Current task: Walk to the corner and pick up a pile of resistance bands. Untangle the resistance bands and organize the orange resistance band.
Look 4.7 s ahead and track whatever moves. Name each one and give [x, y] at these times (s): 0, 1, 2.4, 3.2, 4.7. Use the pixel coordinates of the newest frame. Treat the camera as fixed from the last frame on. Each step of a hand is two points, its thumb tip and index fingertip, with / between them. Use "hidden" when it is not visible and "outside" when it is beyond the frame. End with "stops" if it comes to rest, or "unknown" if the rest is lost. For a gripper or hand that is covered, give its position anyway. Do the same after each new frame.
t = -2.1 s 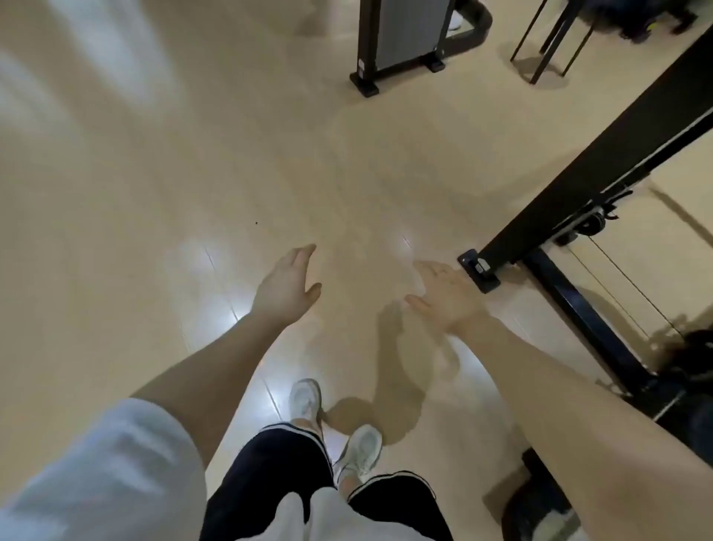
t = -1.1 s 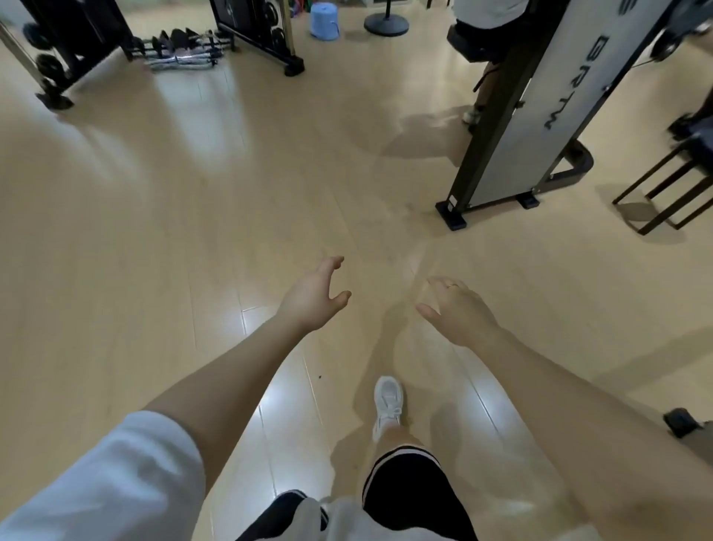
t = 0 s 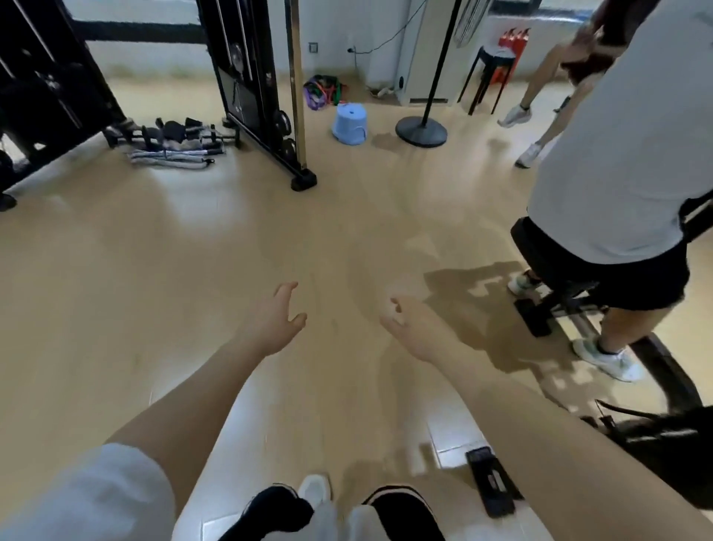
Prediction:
orange resistance band: [326, 94] [326, 94] [326, 94] [326, 94] [327, 32]
left hand: [304, 314]/[294, 282] [373, 66]/[367, 61] [321, 1]/[317, 3] [320, 38]/[318, 41] [328, 31]/[327, 28]
right hand: [382, 315]/[392, 298] [406, 71]/[408, 74] [332, 5]/[332, 12] [332, 41]/[333, 47] [324, 23]/[325, 21]

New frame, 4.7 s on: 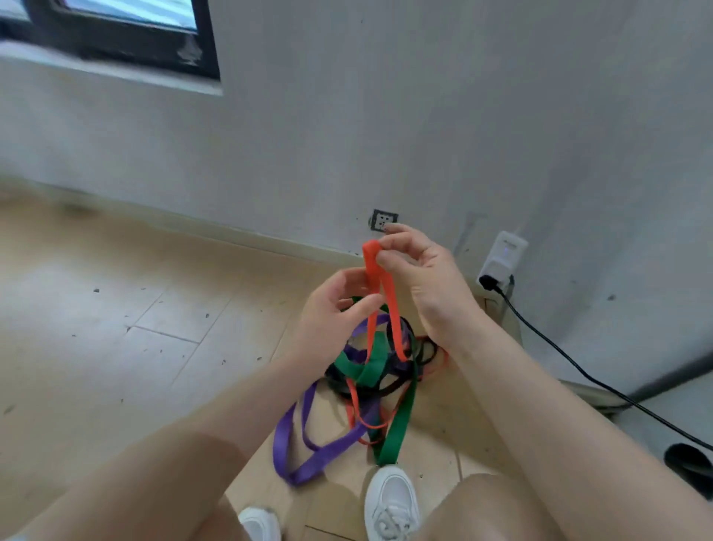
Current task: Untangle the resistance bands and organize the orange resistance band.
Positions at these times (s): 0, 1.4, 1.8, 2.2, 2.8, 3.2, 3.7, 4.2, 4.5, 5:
orange resistance band: [381, 296] [363, 336] [343, 277] [324, 341] [328, 311] [312, 283] [325, 315] [321, 335] [323, 307] [300, 279]
left hand: [387, 293]/[386, 274] [304, 282]/[334, 317] [355, 303]/[350, 278] [321, 293]/[329, 305] [260, 271]/[292, 290] [312, 286]/[309, 253] [319, 293]/[334, 285] [283, 286]/[296, 287] [298, 270]/[338, 292] [298, 281]/[303, 281]
right hand: [369, 252]/[373, 251] [360, 315]/[351, 324] [356, 214]/[342, 217] [334, 328]/[313, 338] [324, 301]/[316, 305] [307, 178]/[304, 182] [342, 231]/[314, 261] [325, 357]/[311, 360] [329, 244]/[319, 247] [355, 198]/[331, 219]

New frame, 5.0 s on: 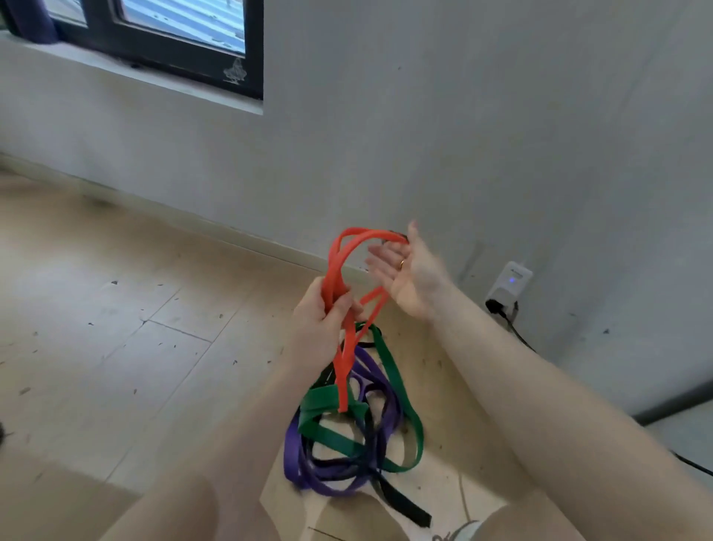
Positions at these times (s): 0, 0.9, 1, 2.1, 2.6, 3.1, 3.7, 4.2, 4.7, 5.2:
orange resistance band: [343, 290] [341, 346] [343, 347] [371, 288] [379, 306] [356, 309] [389, 340] [391, 361] [403, 360] [388, 393]
green resistance band: [351, 411] [351, 411] [351, 411] [379, 374] [397, 379] [372, 381] [389, 395] [397, 395] [368, 383] [357, 375]
left hand: [347, 292]/[353, 292] [325, 296]/[334, 298] [318, 291]/[328, 295] [368, 314]/[372, 290] [378, 325]/[382, 321] [360, 312]/[360, 307] [378, 346]/[388, 347] [380, 370]/[382, 363] [353, 325]/[356, 325] [321, 283]/[326, 279]
right hand: [400, 225]/[376, 240] [336, 394]/[334, 382] [343, 374]/[342, 378] [386, 252]/[380, 256] [381, 262]/[382, 270] [382, 380]/[378, 367] [394, 342]/[389, 324] [417, 367]/[399, 347] [430, 348]/[426, 350] [457, 397]/[452, 400]

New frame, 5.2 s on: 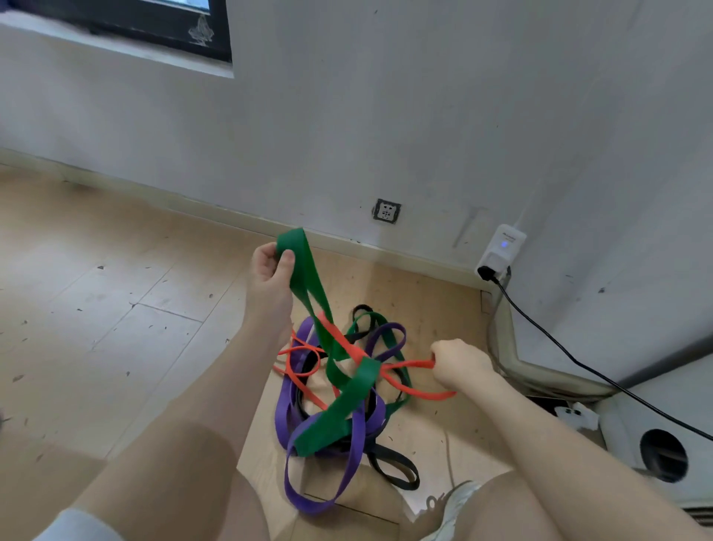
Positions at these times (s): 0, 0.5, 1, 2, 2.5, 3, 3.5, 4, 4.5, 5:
orange resistance band: [373, 363] [371, 338] [391, 329] [386, 335] [382, 329] [416, 257] [516, 40] [461, 185] [367, 331] [365, 354]
green resistance band: [329, 346] [313, 404] stops
left hand: [290, 252]/[293, 248] [357, 337]/[350, 314] [389, 304]/[400, 302] [388, 308]/[386, 298] [392, 304]/[384, 303] [467, 153]/[456, 135] outside [356, 77]/[359, 109] [377, 294]/[380, 292] [395, 304]/[385, 294]
right hand: [442, 363]/[438, 367] [411, 285]/[399, 287] [404, 272]/[406, 266] [392, 287]/[396, 265] [391, 290]/[391, 286] [448, 206]/[453, 151] [502, 19]/outside [482, 83]/[486, 71] [398, 249]/[403, 246] [400, 268]/[407, 267]

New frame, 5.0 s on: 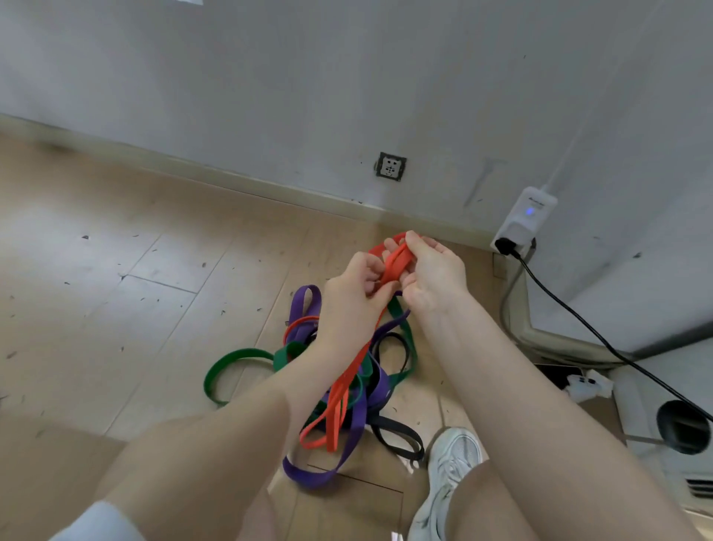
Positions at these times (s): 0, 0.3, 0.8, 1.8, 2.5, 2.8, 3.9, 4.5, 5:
orange resistance band: [362, 340] [368, 322] [336, 338] [369, 369] [385, 334] [421, 286] [391, 369] [367, 360] [371, 411]
left hand: [397, 282]/[386, 271] [393, 269]/[386, 262] [332, 256]/[347, 249] [375, 306]/[388, 296] [428, 221]/[424, 208] [450, 90]/[461, 80] [397, 218]/[425, 225] [365, 278]/[373, 251] [403, 304]/[418, 285]
right hand: [404, 239]/[411, 238] [410, 235]/[416, 221] [332, 304]/[345, 285] [387, 304]/[395, 290] [422, 204]/[429, 189] [431, 280]/[430, 259] [385, 340]/[382, 313] [386, 246]/[395, 233] [418, 309]/[430, 283]

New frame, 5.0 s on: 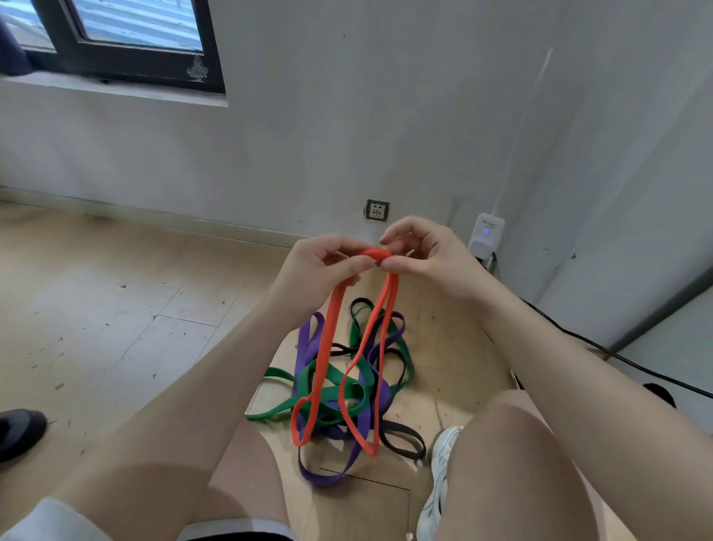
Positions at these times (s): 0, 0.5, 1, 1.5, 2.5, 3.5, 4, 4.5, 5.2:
orange resistance band: [354, 329] [351, 333] [370, 303] [383, 312] [368, 321] [369, 302] [360, 289] [359, 296] [353, 281]
left hand: [368, 261]/[376, 249] [377, 231]/[377, 228] [375, 215]/[392, 204] [380, 239]/[392, 216] [374, 250]/[382, 219] [361, 276]/[369, 253] [359, 272]/[364, 248] [362, 266]/[365, 250] [356, 231]/[335, 223]
right hand: [377, 263]/[381, 245] [364, 248]/[375, 239] [383, 210]/[391, 209] [382, 222]/[384, 219] [363, 256]/[367, 251] [357, 248]/[363, 245] [369, 256]/[357, 243] [363, 252]/[356, 241] [362, 263]/[371, 239]

